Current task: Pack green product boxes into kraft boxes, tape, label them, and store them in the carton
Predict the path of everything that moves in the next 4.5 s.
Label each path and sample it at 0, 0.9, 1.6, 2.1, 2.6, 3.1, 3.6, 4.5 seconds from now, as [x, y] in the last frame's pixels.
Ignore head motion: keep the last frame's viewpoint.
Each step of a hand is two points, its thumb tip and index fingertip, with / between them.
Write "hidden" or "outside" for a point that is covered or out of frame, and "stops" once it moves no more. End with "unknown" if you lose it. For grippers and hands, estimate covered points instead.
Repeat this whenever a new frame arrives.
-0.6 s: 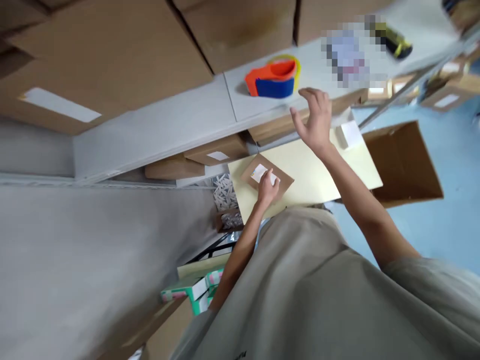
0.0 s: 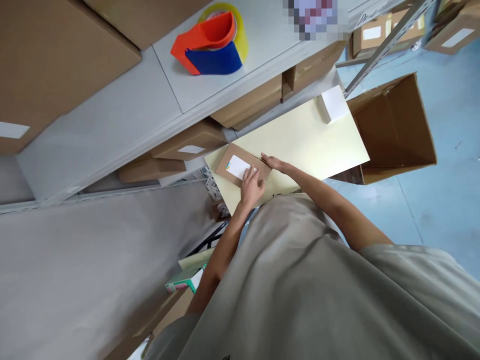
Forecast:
taped kraft box: [243, 169] [295, 149] [290, 138] stops
white adhesive label: [335, 103] [335, 103] [335, 103] [335, 103] [335, 103] [332, 97] [324, 89] [339, 94]
left hand: [259, 179]/[256, 166] [284, 157]/[282, 165] [289, 162]/[272, 154] [266, 153]/[257, 139] [309, 126]/[306, 112] [327, 112]/[326, 98] [330, 117]/[321, 100] [333, 91]/[327, 106]
right hand: [260, 152]/[261, 164] [317, 130]/[313, 134] [314, 151]/[313, 120] [332, 117]/[327, 96] [335, 114]/[327, 113] [339, 80]/[334, 87] [329, 59]/[329, 66] [366, 63]/[363, 80]

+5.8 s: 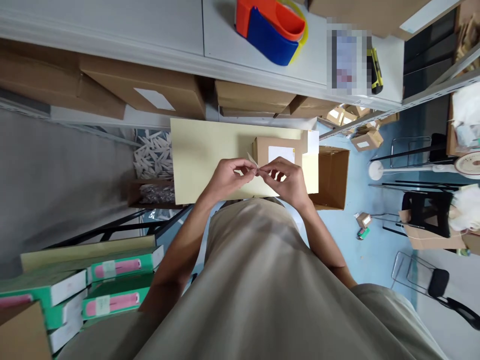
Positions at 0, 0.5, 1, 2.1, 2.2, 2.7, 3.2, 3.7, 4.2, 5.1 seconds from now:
white adhesive label: [256, 166] [282, 148] [282, 148] [294, 155] [293, 154] [278, 169] [283, 157] [274, 157] stops
left hand: [260, 171]/[257, 172] [162, 147]/[161, 151] unknown
right hand: [256, 175]/[258, 175] [289, 149]/[288, 157] [298, 150]/[296, 158] [311, 144]/[305, 150] [310, 143]/[305, 150] [301, 177]/[294, 179] [306, 149]/[304, 158] [290, 149]/[289, 156] [289, 151]/[288, 156] [274, 159]/[279, 145]

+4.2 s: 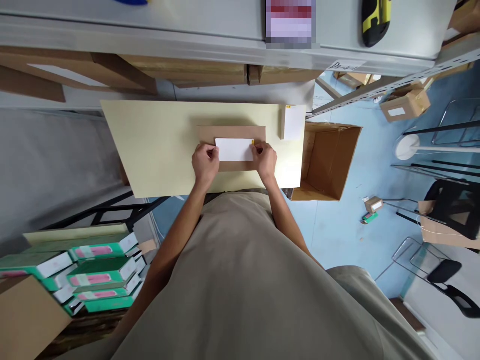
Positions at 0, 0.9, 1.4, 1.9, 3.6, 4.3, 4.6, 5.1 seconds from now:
taped kraft box: [233, 148] [233, 148] [233, 148] [234, 148] [334, 179] [295, 145] stops
right hand: [252, 144]/[252, 151] [223, 160]/[235, 137] [212, 165]/[217, 143] [232, 164]/[248, 148] [336, 194]/[327, 192] unknown

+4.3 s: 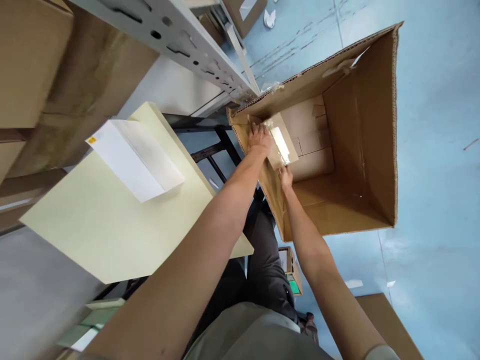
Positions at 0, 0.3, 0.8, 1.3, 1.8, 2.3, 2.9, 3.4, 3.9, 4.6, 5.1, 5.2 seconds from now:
green product box: [116, 344] [116, 344] [116, 344] [116, 344] [116, 344] [120, 343] outside outside outside outside outside outside

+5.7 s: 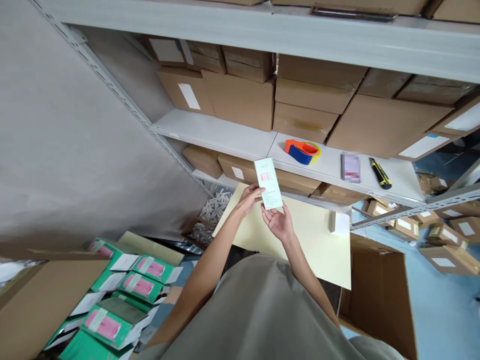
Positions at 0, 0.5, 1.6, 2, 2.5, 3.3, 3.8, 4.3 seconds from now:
green product box: [268, 184] [275, 182] [272, 187] [268, 186] [272, 185] [262, 190] [263, 192] [262, 199]
left hand: [265, 188]/[264, 186] [272, 189]/[267, 185] [267, 196]/[269, 198] [266, 194]/[260, 189] [266, 193]/[262, 188] [267, 202]/[252, 190] [253, 202]/[255, 198] [248, 181]/[248, 178]
right hand: [279, 200]/[271, 203] [273, 202]/[282, 197] [282, 205]/[281, 205] [282, 203]/[283, 200] [278, 205]/[282, 201] [261, 217]/[271, 208] [273, 211]/[269, 208] [265, 219]/[268, 210]

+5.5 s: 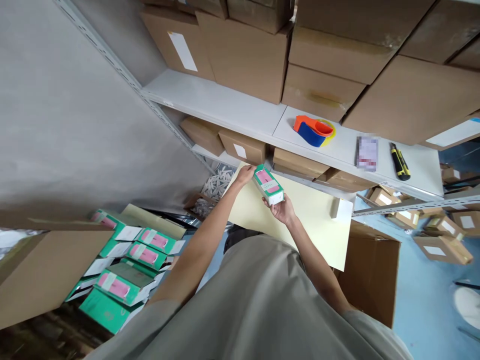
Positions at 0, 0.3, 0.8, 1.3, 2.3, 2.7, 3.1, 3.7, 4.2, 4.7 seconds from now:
green product box: [269, 185] [260, 188] [254, 183] [247, 177] stops
foldable kraft box with old tape: hidden hidden outside outside outside [49, 294] [249, 216] [288, 205] [286, 208] [288, 209]
left hand: [256, 167]/[255, 170] [258, 180]/[257, 180] [222, 211]/[221, 210] [88, 322]/[96, 317] outside outside [203, 223]/[208, 221] [265, 197]/[269, 199] [278, 200]/[275, 190] [274, 206]/[277, 202]
right hand: [276, 192]/[267, 193] [260, 193]/[265, 195] unknown

